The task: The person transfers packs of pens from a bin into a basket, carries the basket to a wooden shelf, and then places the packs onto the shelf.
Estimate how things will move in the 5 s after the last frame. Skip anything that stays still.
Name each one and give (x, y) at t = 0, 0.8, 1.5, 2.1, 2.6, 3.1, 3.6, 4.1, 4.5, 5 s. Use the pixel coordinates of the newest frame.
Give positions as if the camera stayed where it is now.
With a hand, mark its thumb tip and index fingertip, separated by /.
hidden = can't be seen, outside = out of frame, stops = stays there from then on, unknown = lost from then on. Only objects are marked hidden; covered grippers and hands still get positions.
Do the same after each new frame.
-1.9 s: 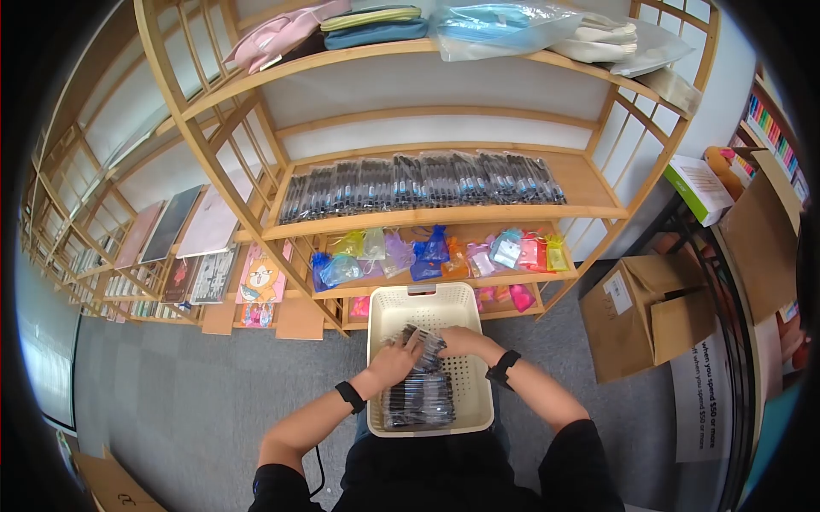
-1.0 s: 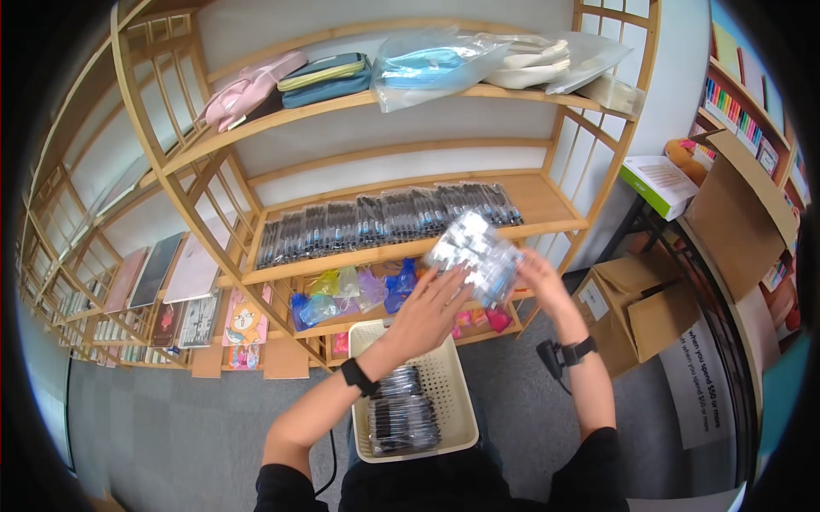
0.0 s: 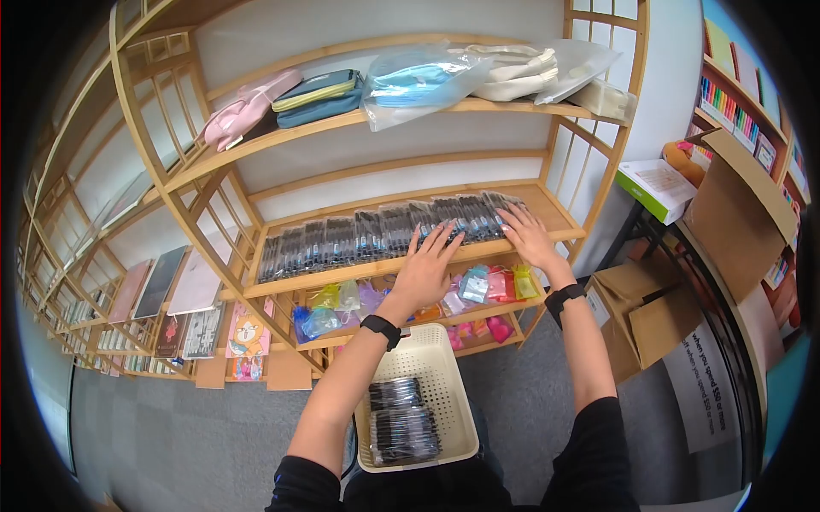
clear pack of black pens: hidden (393, 395) (405, 400) (539, 234) (535, 202) (531, 211) (526, 210) (518, 209) (528, 211) (527, 211)
left hand: (446, 272)/(460, 235) (378, 380)/(392, 367) (387, 398)/(385, 386) (364, 290)/(366, 250) stops
right hand: (505, 228)/(502, 211) (425, 390)/(425, 381) (419, 401)/(417, 391) (561, 239)/(556, 232) (539, 208)/(541, 204) (531, 221)/(537, 214) (544, 228)/(541, 212) (529, 224)/(530, 207) (484, 218)/(493, 199) (496, 220)/(502, 202)

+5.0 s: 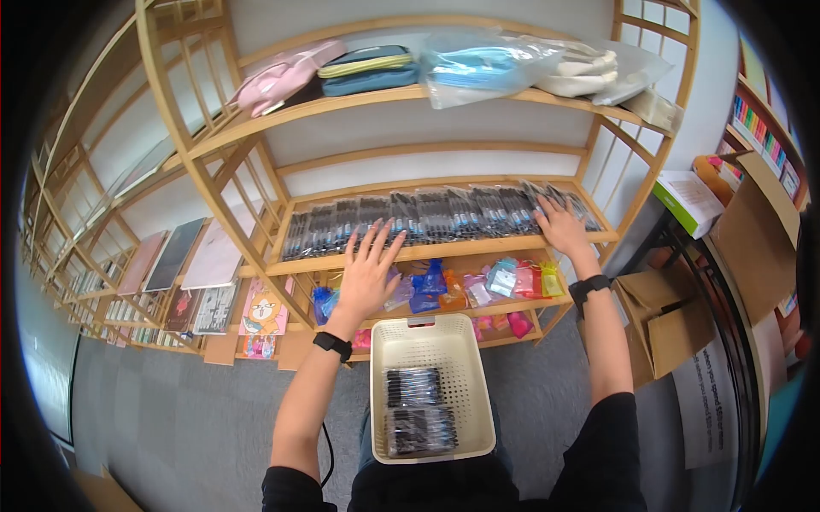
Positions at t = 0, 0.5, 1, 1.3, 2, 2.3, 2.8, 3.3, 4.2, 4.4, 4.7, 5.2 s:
clear pack of black pens: hidden hidden hidden hidden (421, 427) (421, 427) (417, 423) (385, 319) (312, 226) stops
left hand: (398, 276)/(403, 233) (340, 244)/(330, 212) (341, 250)/(332, 224) (342, 250)/(330, 223) (376, 259)/(374, 221) (397, 397)/(400, 388) (399, 414)/(404, 403) (390, 372)/(391, 325) (304, 257)/(310, 217) (321, 257)/(314, 217) (329, 261)/(319, 219) (398, 405)/(404, 394)
right hand: (535, 215)/(541, 197) (536, 223)/(544, 200) (537, 222)/(546, 200) (539, 221)/(549, 200) (515, 268)/(512, 253) (440, 417)/(440, 397) (438, 425)/(440, 414) (406, 338)/(399, 332) (437, 363)/(424, 353) (439, 366)/(425, 357) (438, 376)/(435, 365) (443, 427)/(446, 411)

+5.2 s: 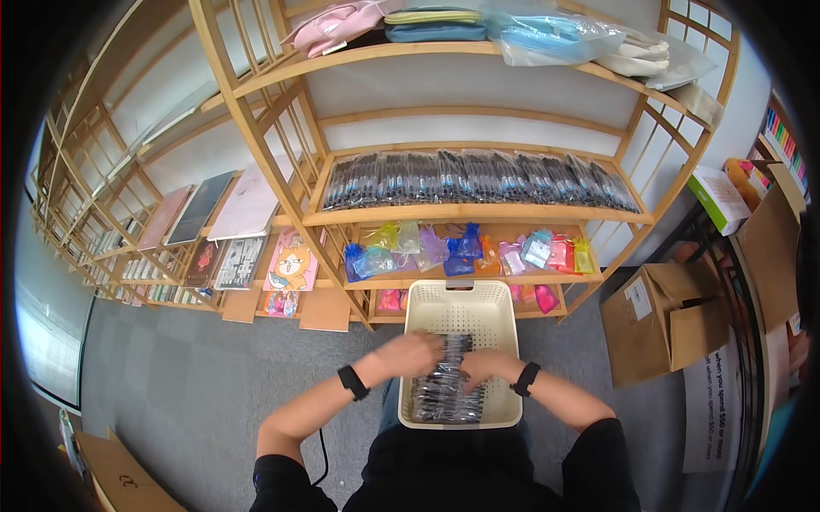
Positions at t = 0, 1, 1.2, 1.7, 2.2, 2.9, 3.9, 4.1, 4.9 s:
clear pack of black pens: (445, 360) (428, 186) (406, 171) stops
clear pack of black pens: hidden hidden hidden hidden (435, 360) (443, 354) (467, 301) (473, 201) (463, 174)
left hand: (429, 367)/(436, 356) (376, 214)/(368, 178) (379, 217)/(365, 178) (378, 216)/(380, 180) (392, 215)/(392, 176) (423, 358)/(431, 341) (401, 262)/(407, 238) (406, 207)/(409, 174) (428, 208)/(443, 169)
right hand: (469, 394)/(473, 378) (443, 187)/(449, 172) (413, 164)/(423, 159) (407, 178)/(427, 152) (410, 207)/(414, 166) (464, 352)/(460, 332) (492, 296)/(487, 284) (509, 204)/(503, 197) (488, 174)/(492, 152)

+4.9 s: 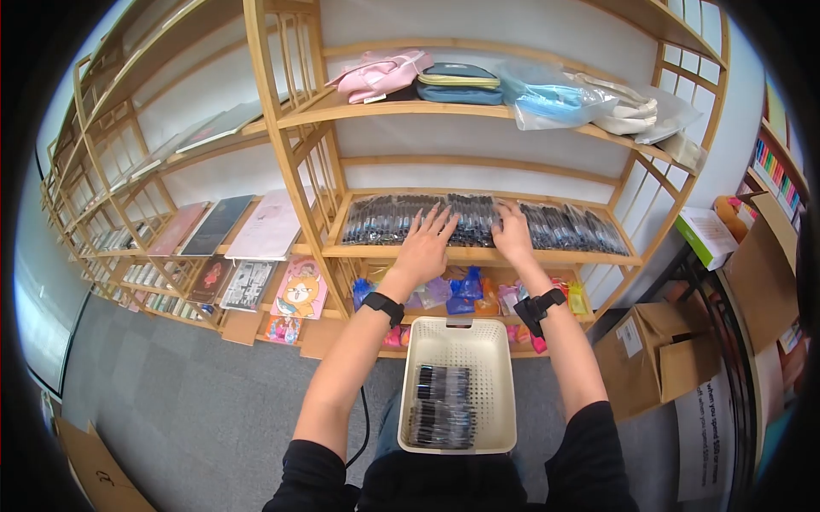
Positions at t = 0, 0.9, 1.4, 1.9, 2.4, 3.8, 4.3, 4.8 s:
clear pack of black pens: hidden (444, 414) (443, 413) (453, 394) (523, 244) (521, 223) stops
left hand: (439, 249)/(455, 214) (425, 379)/(432, 372) (419, 418)/(428, 405) (443, 387)/(442, 380) (468, 258)/(476, 230) (447, 347)/(460, 338) (416, 376)/(422, 366) (417, 373)/(425, 356)
right hand: (494, 221)/(498, 201) (467, 384)/(471, 378) (460, 429)/(464, 417) (472, 399)/(469, 391) (537, 256)/(536, 246) (504, 327)/(499, 320) (459, 382)/(457, 363) (456, 379)/(451, 366)

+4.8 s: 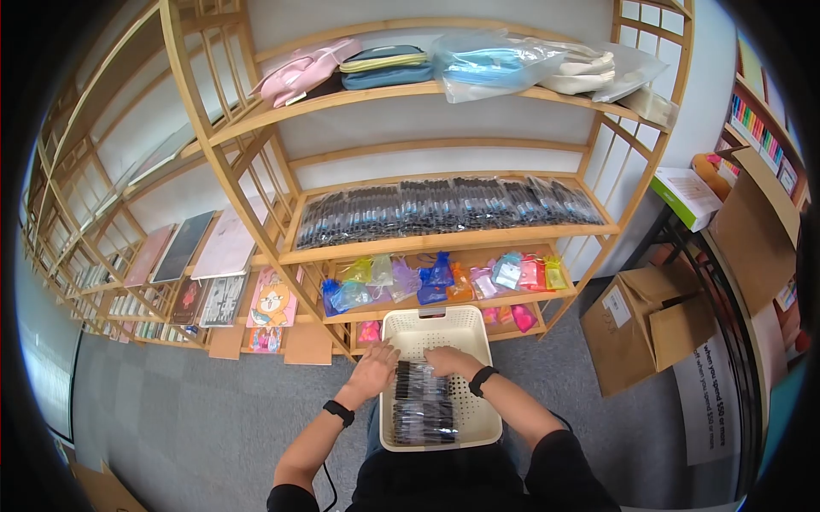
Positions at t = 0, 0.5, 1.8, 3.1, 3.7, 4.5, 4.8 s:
clear pack of black pens: (422, 380) (437, 346) (522, 199) stops
clear pack of black pens: hidden (424, 422) hidden (426, 422) (515, 291) (570, 199) (572, 201)
left hand: (393, 370)/(398, 352) (403, 328)/(409, 296) (509, 246)/(519, 211) (390, 374)/(397, 364) (418, 277)/(437, 245) (396, 291)/(421, 256) (397, 302)/(422, 268)
right hand: (436, 370)/(429, 357) (456, 339)/(452, 328) (541, 204)/(544, 189) (445, 418)/(438, 409) (546, 282)/(545, 276) (592, 201)/(594, 188) (568, 211)/(565, 197)

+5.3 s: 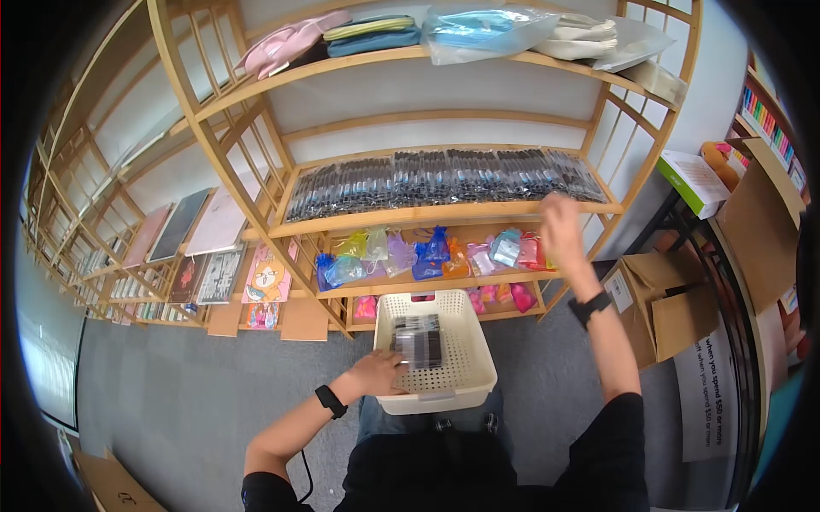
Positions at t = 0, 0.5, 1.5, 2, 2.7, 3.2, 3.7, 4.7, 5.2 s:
cream perforated plastic basket: (432, 352) (427, 358) (422, 365) stops
clear pack of black pens: (418, 340) (412, 341) (430, 316) (497, 203) (553, 170) (561, 172) stops
clear pack of black pens: hidden hidden (405, 369) (405, 369) (405, 364) (402, 355) (401, 357) (403, 353) (391, 354)
left hand: (406, 394)/(405, 369) (399, 421)/(402, 403) (417, 315)/(419, 306) (455, 246)/(458, 242) (393, 369)/(390, 352) (408, 413)/(419, 398) (377, 346)/(370, 329) (366, 345)/(358, 315) (360, 355)/(352, 322)
right hand: (543, 222)/(538, 208) (424, 355)/(424, 325) (449, 297)/(449, 279) (528, 224)/(524, 215) (582, 171)/(589, 164) (428, 360)/(421, 342) (425, 378)/(426, 365) (418, 342)/(410, 325) (401, 333)/(401, 330)

